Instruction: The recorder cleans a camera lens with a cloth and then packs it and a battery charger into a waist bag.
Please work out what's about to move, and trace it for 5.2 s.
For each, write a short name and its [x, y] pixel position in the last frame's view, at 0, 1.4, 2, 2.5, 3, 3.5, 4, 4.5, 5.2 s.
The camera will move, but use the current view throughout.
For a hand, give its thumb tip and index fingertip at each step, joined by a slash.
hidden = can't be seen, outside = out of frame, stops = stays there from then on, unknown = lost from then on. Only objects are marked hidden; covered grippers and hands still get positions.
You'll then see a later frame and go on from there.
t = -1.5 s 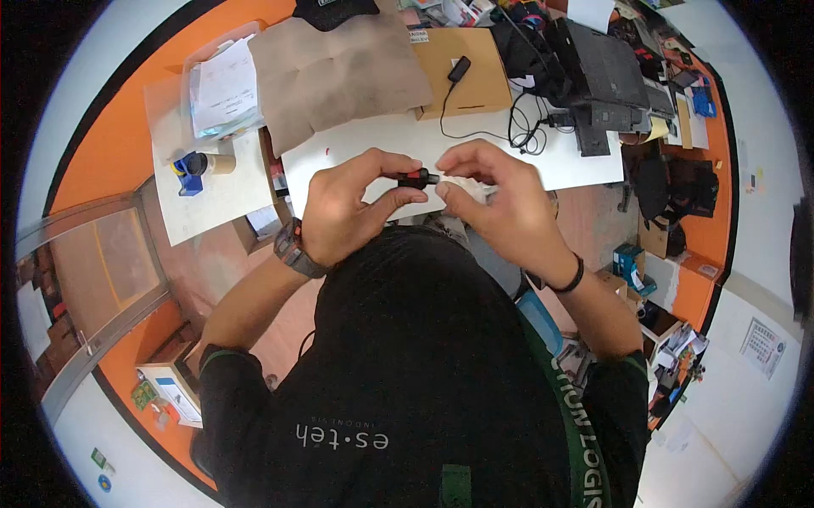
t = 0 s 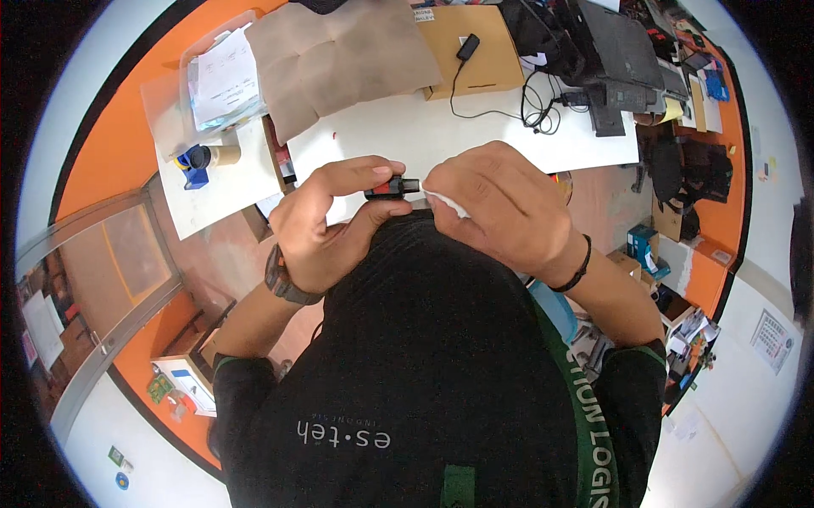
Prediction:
small black camera lens unit: [390, 188] [367, 197] [361, 212] [387, 205] [393, 213] [411, 201] [401, 175] [394, 156] [439, 182]
white cleaning tissue: [446, 203] [419, 198] [410, 183] [429, 221] [453, 195] [483, 237] [526, 177] [571, 189] [590, 214]
left hand: [401, 204]/[381, 172] [373, 212]/[353, 182] [349, 212]/[352, 197] [396, 223]/[382, 188] [377, 222]/[379, 214] [430, 250]/[432, 163] [208, 221]/[181, 192] [381, 170]/[385, 129] [422, 185]/[450, 154]
right hand: [445, 189]/[438, 175] [408, 212]/[399, 180] [390, 201]/[388, 216] [434, 214]/[434, 198] [417, 222]/[419, 216] [464, 217]/[469, 204] [529, 184]/[517, 196] [592, 194]/[559, 166] [595, 209]/[568, 240]

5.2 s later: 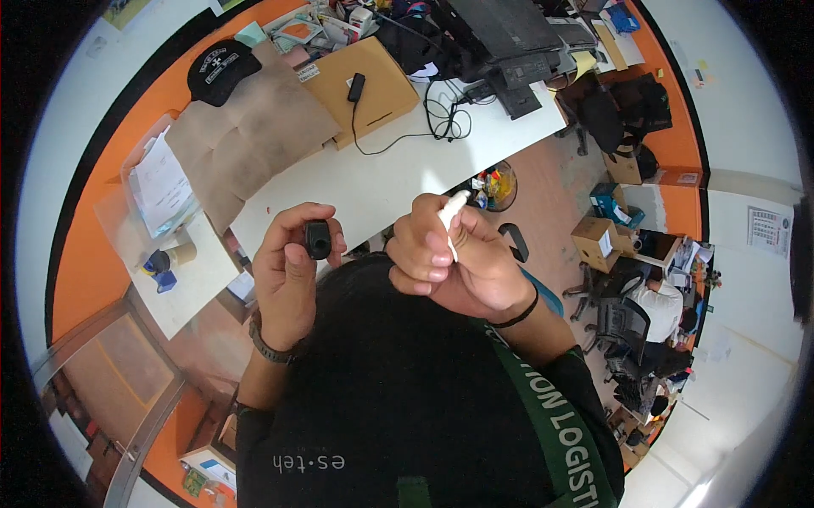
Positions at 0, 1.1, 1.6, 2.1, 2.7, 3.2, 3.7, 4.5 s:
small black camera lens unit: [317, 239] [345, 230] [286, 244] [351, 240] [404, 168] [383, 67] [367, 75] [367, 75]
white cleaning tissue: [452, 213] [414, 219] [503, 227] hidden hidden hidden hidden hidden
left hand: [292, 251]/[327, 208] [343, 240]/[338, 214] [285, 247]/[282, 233] [351, 250]/[337, 223] [405, 199]/[381, 157] [407, 403]/[403, 403] [477, 343]/[476, 341] [358, 386]/[353, 377]
right hand: [452, 207]/[441, 247] [426, 198]/[406, 227] [501, 219]/[496, 222] [426, 235]/[418, 230] [404, 181]/[394, 168] [379, 78]/[375, 70] [360, 81]/[353, 57] [313, 302]/[321, 293]

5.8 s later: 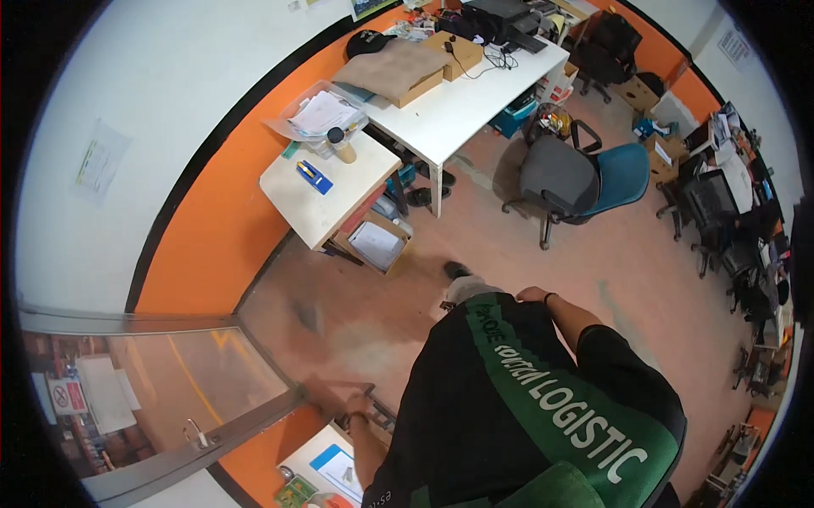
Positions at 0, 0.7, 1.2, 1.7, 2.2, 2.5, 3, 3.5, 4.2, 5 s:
clear bottle of beige drink: [343, 149] [343, 149] [346, 153] [371, 159] [452, 179] [484, 185] [518, 279] [529, 297] [593, 324] [586, 394]
black bottle cap: [336, 136] [336, 136] [337, 142] [346, 143] [418, 175] [480, 207] [517, 250] [554, 308] [611, 328] [630, 343]
left hand: [371, 394]/[370, 390] [370, 292]/[361, 285] [343, 161]/[338, 140] [357, 153]/[353, 147] [442, 172]/[456, 187] [483, 189]/[496, 204] [518, 257]/[514, 245] [532, 325]/[553, 296] [562, 354]/[589, 317] [593, 373]/[613, 316]
right hand: [516, 305]/[517, 302] [513, 217]/[511, 221] [549, 302]/[543, 307] [484, 413]/[478, 404] [536, 332]/[534, 328] [549, 350]/[549, 341] [524, 375]/[537, 371] [502, 312]/[524, 279] [575, 315]/[596, 312] [559, 389]/[590, 372]

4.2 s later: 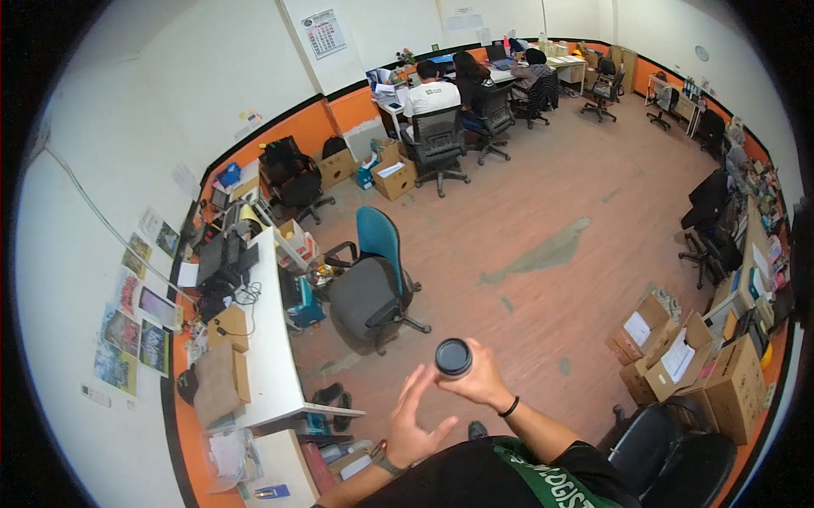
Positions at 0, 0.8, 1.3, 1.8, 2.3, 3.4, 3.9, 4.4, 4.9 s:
clear bottle of beige drink: [453, 363] [489, 417] [503, 479] [526, 418] [567, 402] [563, 398] [578, 425] [601, 431] [564, 449]
black bottle cap: [453, 357] [409, 407] [371, 426] [387, 422] [378, 423] [384, 415] [391, 416] [382, 419] [392, 406]
left hand: [454, 416]/[431, 379] [447, 427]/[416, 377] [358, 419]/[371, 420] [377, 418]/[385, 412] [366, 418]/[376, 416] [372, 410]/[396, 417] [380, 412]/[395, 403] [381, 416]/[379, 401] [401, 415]/[387, 389]
right hand: [435, 381]/[444, 355] [468, 443]/[466, 409] [477, 465]/[464, 443] [497, 424]/[494, 420] [521, 434]/[514, 439] [481, 451]/[492, 458] [510, 469]/[508, 490] [552, 465]/[545, 486] [517, 456]/[522, 422]

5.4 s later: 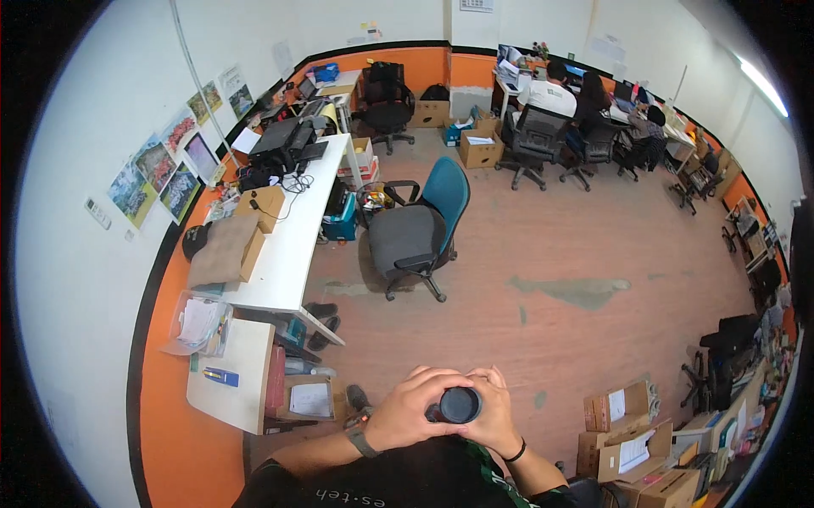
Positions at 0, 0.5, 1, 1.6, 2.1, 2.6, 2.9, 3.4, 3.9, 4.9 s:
clear bottle of beige drink: [458, 408] [468, 396] [485, 393] [471, 389] [357, 370] [227, 345] [228, 350] [223, 346] stops
black bottle cap: [459, 405] [461, 396] [479, 392] [456, 389] [354, 365] [219, 336] [216, 344] [210, 340] stops
left hand: [463, 426]/[466, 377] [462, 421]/[470, 362] [448, 395]/[442, 335] [477, 409]/[483, 367] [378, 376]/[365, 358] [237, 344]/[224, 344] [231, 356]/[221, 356] [252, 334]/[241, 324] [379, 272]/[402, 272] [522, 186]/[525, 194]
right hand: [441, 422]/[458, 386] [438, 408]/[457, 378] [452, 399]/[473, 381] [449, 397]/[466, 362] [449, 394]/[456, 366] [462, 426]/[468, 426] [456, 419]/[460, 419] [472, 414]/[476, 409] [471, 313]/[454, 286] [545, 187]/[537, 185]

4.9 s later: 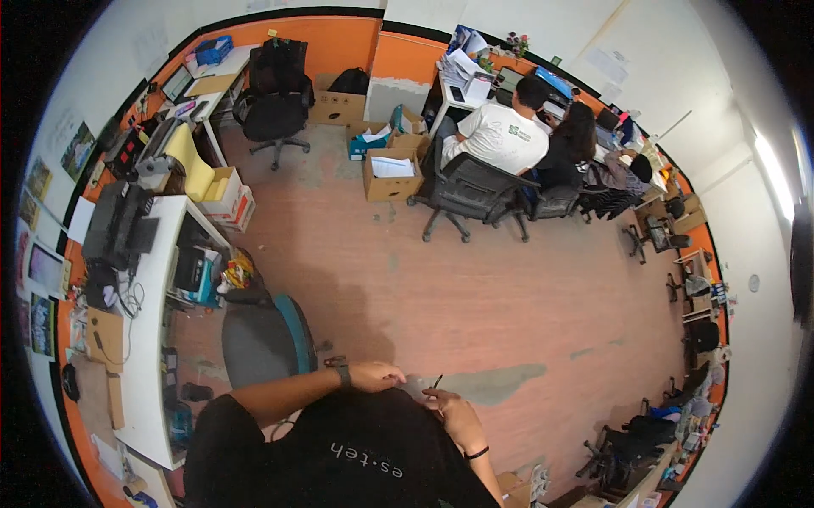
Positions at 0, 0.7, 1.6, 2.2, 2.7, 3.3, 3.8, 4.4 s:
left hand: [397, 388]/[403, 387] [375, 300]/[370, 301] [458, 412]/[452, 412] [446, 471]/[444, 467] outside outside outside outside
right hand: [429, 413]/[418, 400] [385, 272]/[382, 278] [449, 405]/[445, 404] [437, 476]/[424, 470] outside outside outside [211, 490]/[222, 477]

